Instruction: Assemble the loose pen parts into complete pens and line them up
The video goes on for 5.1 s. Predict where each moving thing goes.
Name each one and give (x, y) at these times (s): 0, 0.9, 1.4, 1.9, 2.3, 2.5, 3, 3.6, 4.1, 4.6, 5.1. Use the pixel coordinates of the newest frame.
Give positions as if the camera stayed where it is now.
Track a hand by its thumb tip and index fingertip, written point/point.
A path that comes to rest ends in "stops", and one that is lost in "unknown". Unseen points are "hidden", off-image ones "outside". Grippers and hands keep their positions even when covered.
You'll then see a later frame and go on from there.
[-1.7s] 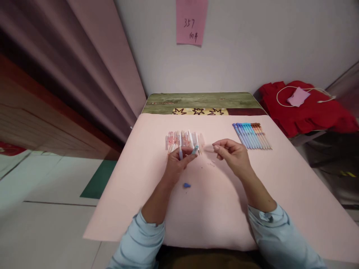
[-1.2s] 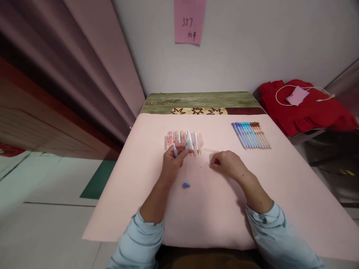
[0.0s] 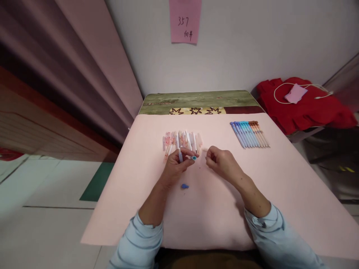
light blue upper pen barrel: (193, 158) (197, 158) (198, 158) (192, 152) (195, 155) (198, 157) (198, 157) (196, 154) (196, 154) (185, 145) (193, 152)
lavender lower pen barrel with refill: (180, 156) (185, 156) (185, 157) (180, 154) (183, 155) (185, 157) (185, 157) (183, 155) (184, 155) (174, 151) (182, 154)
left hand: (196, 160)/(193, 157) (198, 161)/(196, 159) (198, 160)/(196, 158) (194, 155)/(193, 152) (197, 158)/(196, 156) (198, 160)/(198, 158) (198, 160)/(198, 158) (197, 158)/(196, 156) (197, 158)/(196, 155) (187, 151)/(184, 149) (195, 156)/(193, 152)
right hand: (209, 159)/(210, 161) (203, 159)/(204, 158) (208, 152)/(209, 156) (215, 161)/(214, 164) (207, 154)/(209, 154) (206, 154)/(209, 152) (208, 156)/(204, 156) (210, 155)/(203, 147) (208, 156)/(199, 149) (205, 153)/(205, 155) (196, 159)/(196, 159)

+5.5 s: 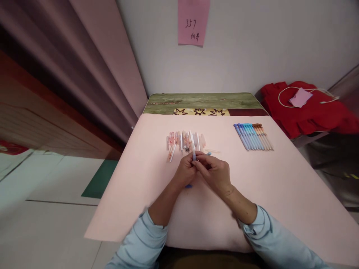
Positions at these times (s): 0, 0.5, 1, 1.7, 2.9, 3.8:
light blue upper pen barrel: (199, 152) (201, 153) (203, 154) (193, 149) (184, 149) (186, 150)
lavender lower pen barrel with refill: (194, 156) (198, 158) (213, 150) (213, 151) (203, 159) (202, 158)
left hand: (205, 162)/(205, 157) (208, 165)/(208, 157) (204, 161)/(201, 155) (190, 152)/(190, 149) (190, 148)/(190, 150) (192, 150)/(192, 151)
right hand: (196, 161)/(196, 159) (198, 161)/(197, 160) (214, 152)/(215, 152) (210, 153)/(208, 149) (200, 160)/(203, 160) (200, 158)/(202, 159)

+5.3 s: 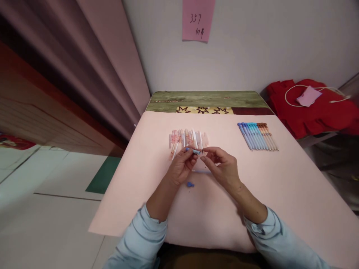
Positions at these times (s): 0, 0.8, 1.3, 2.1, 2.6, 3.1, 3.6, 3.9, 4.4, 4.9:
light blue upper pen barrel: (193, 151) (199, 154) (202, 157) (205, 158) (200, 155) (201, 154) (199, 156) (199, 156) (200, 155) (197, 156)
left hand: (193, 149)/(193, 148) (203, 156)/(200, 152) (205, 159)/(208, 154) (204, 160)/(209, 153) (203, 158)/(204, 153) (201, 158)/(204, 153) (201, 157)/(204, 153) stops
right hand: (203, 157)/(204, 151) (203, 154)/(201, 154) (203, 155)/(200, 155) (203, 154)/(201, 156) (207, 151)/(206, 151) (208, 153)/(208, 151) (207, 153)/(207, 153) (208, 161)/(207, 163) (203, 157)/(205, 160) (205, 159)/(207, 166)

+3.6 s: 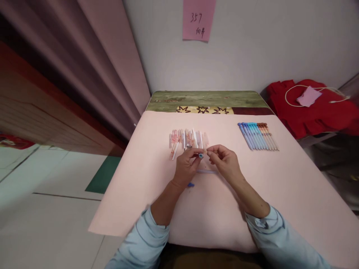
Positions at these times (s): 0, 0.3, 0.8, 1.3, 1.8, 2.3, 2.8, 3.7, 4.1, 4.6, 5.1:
light blue upper pen barrel: (200, 155) (199, 155) (201, 155) (198, 156) (196, 149) (201, 157) (197, 152) (199, 150) (194, 146) (203, 152) (205, 153)
left hand: (201, 157)/(204, 153) (201, 157)/(204, 153) (198, 158)/(202, 155) (199, 157)/(201, 154) (198, 154)/(196, 150) (205, 159)/(206, 155) (198, 152)/(196, 150) (195, 152)/(193, 150) (195, 152)/(193, 145) (202, 153)/(201, 152) (206, 157)/(206, 154)
right hand: (208, 153)/(208, 153) (208, 161)/(208, 162) (203, 157)/(206, 160) (206, 159)/(207, 165) (210, 154)/(209, 159) (204, 152)/(204, 156) (205, 153)/(205, 154) (215, 145)/(214, 148) (212, 155)/(213, 153) (215, 147)/(214, 147) (211, 151)/(210, 151)

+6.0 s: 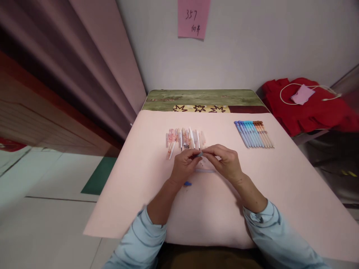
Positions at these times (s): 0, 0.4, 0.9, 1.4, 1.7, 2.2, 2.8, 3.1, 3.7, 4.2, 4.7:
light blue upper pen barrel: (200, 154) (189, 145) (189, 145) (196, 152) (199, 154) (199, 155) (183, 143) (190, 145) (194, 150) (184, 146) (183, 146)
lavender lower pen barrel with refill: (204, 171) (204, 171) (204, 171) (204, 171) (204, 171) (204, 171) (198, 171) (206, 156) (214, 148) (207, 152) (201, 155)
left hand: (202, 158)/(202, 154) (194, 150)/(191, 147) (193, 149)/(191, 147) (197, 155)/(199, 152) (197, 155)/(202, 154) (199, 156)/(201, 154) (188, 147)/(184, 145) (193, 149)/(191, 145) (197, 153)/(198, 149) (191, 148)/(188, 148) (189, 146)/(189, 147)
right hand: (205, 154)/(201, 152) (205, 160)/(207, 162) (207, 161)/(207, 163) (206, 155)/(208, 159) (206, 158)/(209, 162) (204, 153)/(211, 159) (205, 174)/(206, 170) (208, 160)/(209, 160) (215, 150)/(214, 148) (207, 154)/(206, 152) (201, 156)/(204, 157)

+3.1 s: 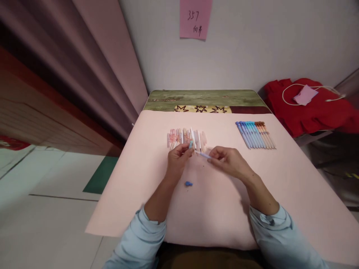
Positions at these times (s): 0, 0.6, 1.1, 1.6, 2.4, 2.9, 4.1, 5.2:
lavender lower pen barrel with refill: (207, 156) (216, 149) (208, 152) (202, 155) (195, 153) (196, 157) (193, 154) (193, 155)
left hand: (194, 149)/(192, 146) (198, 153)/(199, 149) (192, 148)/(189, 148) (190, 146)/(190, 148) (192, 148)/(191, 149) (194, 149)/(192, 147) (193, 149)/(190, 147) (193, 149)/(189, 145)
right hand: (209, 160)/(210, 160) (216, 150)/(215, 149) (208, 155)/(207, 152) (202, 156)/(204, 157) (200, 154)/(201, 161) (201, 153)/(198, 165) (198, 156)/(199, 163) (195, 160)/(196, 164)

